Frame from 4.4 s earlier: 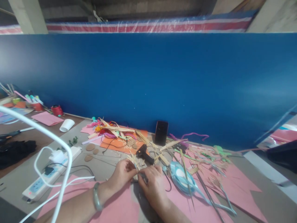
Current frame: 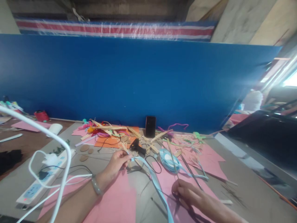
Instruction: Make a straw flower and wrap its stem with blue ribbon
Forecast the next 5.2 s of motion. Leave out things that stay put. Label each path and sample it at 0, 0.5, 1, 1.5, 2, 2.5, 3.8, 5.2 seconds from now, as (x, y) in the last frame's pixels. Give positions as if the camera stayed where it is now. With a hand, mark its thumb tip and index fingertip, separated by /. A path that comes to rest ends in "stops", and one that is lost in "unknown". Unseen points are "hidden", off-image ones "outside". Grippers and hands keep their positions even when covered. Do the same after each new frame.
black-handled scissors: (175, 195) (173, 186) (161, 196) (157, 194) (155, 188) (147, 187) (145, 180) (148, 178)
light blue ribbon strip: (157, 185) (156, 184) (155, 180) (154, 177) (153, 174) hidden (147, 169) (146, 169)
right hand: (179, 187)/(179, 197) (187, 188)/(176, 186) (162, 209)/(167, 196) (157, 202)/(162, 198) (150, 198)/(158, 202) (141, 187)/(148, 191) (140, 182)/(149, 183) (144, 184)/(154, 183)

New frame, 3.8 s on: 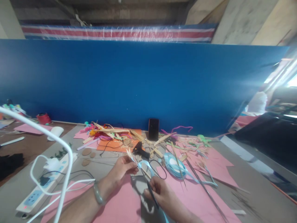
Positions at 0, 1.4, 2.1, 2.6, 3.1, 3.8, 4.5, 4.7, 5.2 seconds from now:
black-handled scissors: (150, 187) (152, 184) (155, 184) (153, 182) (153, 181) (154, 181) (153, 182) (154, 181) (156, 183)
light blue ribbon strip: (152, 175) (151, 176) (153, 177) (155, 195) (155, 199) (156, 198) (159, 203) stops
left hand: (138, 164)/(134, 164) (140, 164)/(137, 165) (139, 163)/(136, 164) (140, 165)/(137, 164) (142, 169)/(140, 172) (141, 165)/(139, 167) (142, 168)/(140, 170) (141, 168)/(140, 170) (141, 166)/(137, 166)
right hand: (145, 190)/(154, 191) (149, 192)/(159, 190) (152, 192)/(164, 190) (152, 192)/(160, 187) (149, 193)/(161, 187) (151, 185)/(159, 182) (150, 193)/(160, 186) (152, 191)/(161, 186) (153, 199)/(161, 186)

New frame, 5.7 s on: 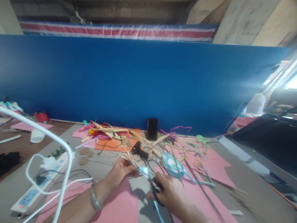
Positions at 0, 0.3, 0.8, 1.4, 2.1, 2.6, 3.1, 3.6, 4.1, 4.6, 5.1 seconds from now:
black-handled scissors: (152, 182) (154, 185) (149, 183) (150, 183) (150, 182) (156, 178) (192, 203) (189, 205) (181, 192) (181, 192) hidden
light blue ribbon strip: (155, 203) (155, 205) (152, 205) (154, 205) (150, 204) (148, 196) stops
left hand: (139, 168)/(138, 169) (138, 166)/(136, 166) (140, 168)/(138, 168) (140, 170)/(138, 170) (141, 170)/(139, 171) (140, 167)/(137, 170) (136, 164)/(135, 165) (135, 161)/(133, 162) (136, 160)/(134, 163) (138, 161)/(135, 170) (139, 163)/(135, 169)
right hand: (148, 193)/(159, 187) (148, 199)/(160, 191) (146, 198)/(158, 188) (146, 195)/(157, 187) (146, 191)/(157, 187) (153, 184)/(163, 184) (205, 210)/(203, 206) (213, 221)/(208, 210) (176, 189)/(173, 187) (139, 165)/(139, 172) (139, 167)/(138, 173)

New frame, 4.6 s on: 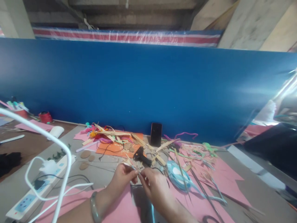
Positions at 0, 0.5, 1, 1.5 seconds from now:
black hot glue gun: (142, 157) (142, 157) (141, 155) (149, 153)
left hand: (140, 170)/(137, 180) (142, 172)/(138, 178) (137, 165)/(133, 170) (136, 164)/(132, 167)
right hand: (142, 174)/(142, 181) (141, 176)/(140, 183) (145, 163)/(146, 158) (150, 158)/(150, 153)

